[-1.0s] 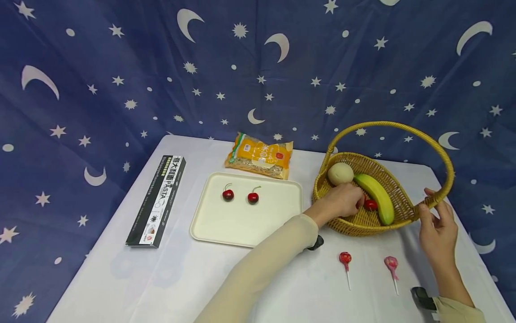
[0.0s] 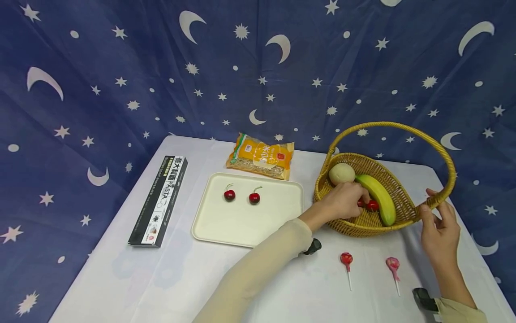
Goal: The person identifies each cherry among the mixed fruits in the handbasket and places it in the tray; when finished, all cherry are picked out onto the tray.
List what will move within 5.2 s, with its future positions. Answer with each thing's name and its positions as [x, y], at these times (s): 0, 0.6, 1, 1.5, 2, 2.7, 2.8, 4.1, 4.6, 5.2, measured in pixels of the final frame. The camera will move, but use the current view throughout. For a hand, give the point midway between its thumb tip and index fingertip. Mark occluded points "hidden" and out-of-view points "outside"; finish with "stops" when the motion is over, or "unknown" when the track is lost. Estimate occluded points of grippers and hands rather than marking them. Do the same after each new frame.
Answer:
dark red cherry: hidden [362, 198] [360, 196] [354, 193] [339, 190] [330, 195] [328, 193] [289, 196] [289, 198] [283, 204]
left hand: [362, 206] [366, 202] [368, 199] [361, 197] [346, 195] [335, 200] [333, 198] [294, 202] [294, 204] [286, 206]

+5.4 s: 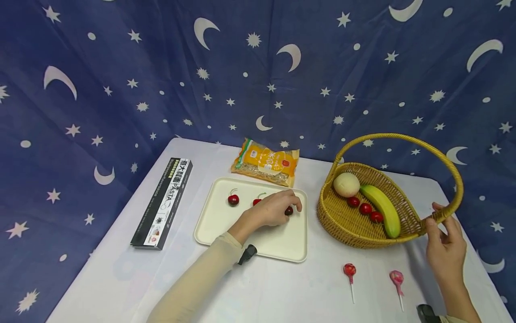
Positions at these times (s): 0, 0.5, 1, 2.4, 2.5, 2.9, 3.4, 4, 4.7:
red cherry: [377, 217] [377, 217] [377, 217] [377, 217] [377, 217] [377, 217] [377, 217] [377, 217] [380, 230]
left hand: [291, 214] [294, 213] [306, 208] [347, 205] [350, 206] [362, 211] [369, 214] [382, 219] [380, 231]

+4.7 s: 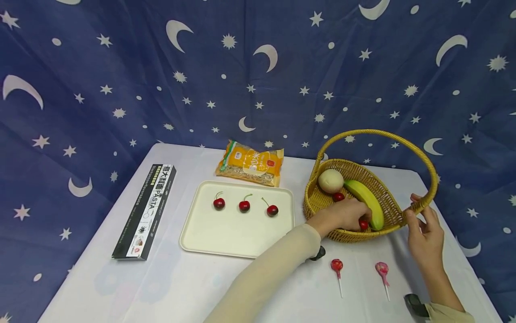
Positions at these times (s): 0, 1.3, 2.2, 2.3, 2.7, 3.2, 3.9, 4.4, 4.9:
red cherry: [364, 224] [359, 207] [354, 207] [351, 208] [332, 209] [311, 209] [265, 206] [235, 208] [218, 210]
left hand: [365, 225] [359, 208] [354, 208] [351, 209] [334, 210] [312, 211] [268, 208] [237, 209] [220, 212]

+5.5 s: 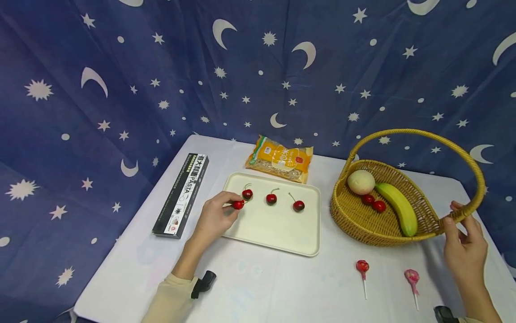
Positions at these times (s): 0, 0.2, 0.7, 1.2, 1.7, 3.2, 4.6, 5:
left hand: [239, 207] [239, 208] [239, 211] [245, 206] [266, 200] [353, 198] [388, 210] [399, 212]

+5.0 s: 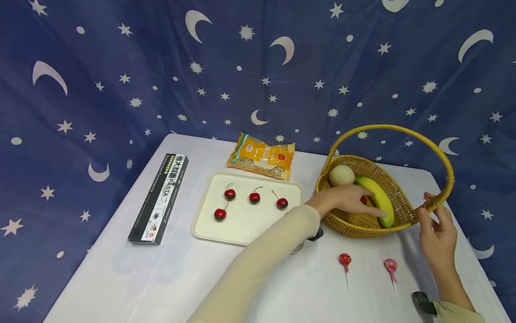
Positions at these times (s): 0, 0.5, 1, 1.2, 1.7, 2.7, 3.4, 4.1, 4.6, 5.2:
red cherry: [363, 200] hidden hidden hidden [366, 209] [367, 199] [358, 202] [337, 199] [310, 196] [290, 195]
left hand: [378, 205] [385, 205] [375, 218] [366, 219] [366, 213] [373, 203] [364, 205] [342, 202] [315, 199] [295, 197]

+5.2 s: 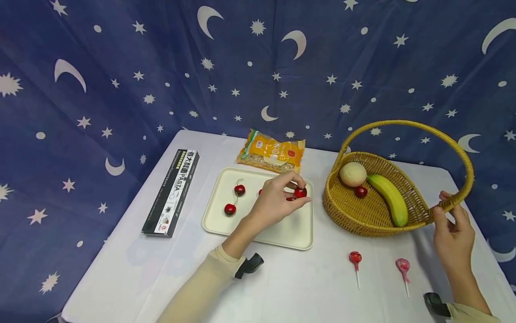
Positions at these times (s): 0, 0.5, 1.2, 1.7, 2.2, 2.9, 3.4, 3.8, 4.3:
red cherry: [300, 192] [275, 194] [264, 198] [263, 202] [262, 206] [258, 205] stops
left hand: [305, 194] [280, 194] [270, 199] [269, 204] [268, 210] [267, 207] [279, 201] [299, 195] [328, 196]

